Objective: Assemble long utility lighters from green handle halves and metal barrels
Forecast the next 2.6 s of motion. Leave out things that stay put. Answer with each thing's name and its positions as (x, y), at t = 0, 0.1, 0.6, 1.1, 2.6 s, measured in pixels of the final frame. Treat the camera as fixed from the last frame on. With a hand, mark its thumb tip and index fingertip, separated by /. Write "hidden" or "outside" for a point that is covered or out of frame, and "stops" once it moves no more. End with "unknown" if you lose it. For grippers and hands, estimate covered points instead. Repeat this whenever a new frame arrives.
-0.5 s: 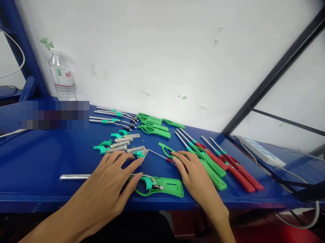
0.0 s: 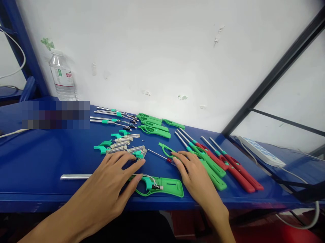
clear plastic lighter fuel tank: (143, 155) (143, 155) (145, 157) (156, 165) (167, 162)
left hand: (139, 175)/(146, 163) (139, 176)/(146, 165) (138, 178)/(143, 163) (141, 187)/(155, 172) (138, 147)/(139, 153)
right hand: (175, 160)/(170, 154) (175, 160)/(170, 154) (176, 159)/(171, 152) (169, 170)/(161, 160) (172, 165)/(166, 159)

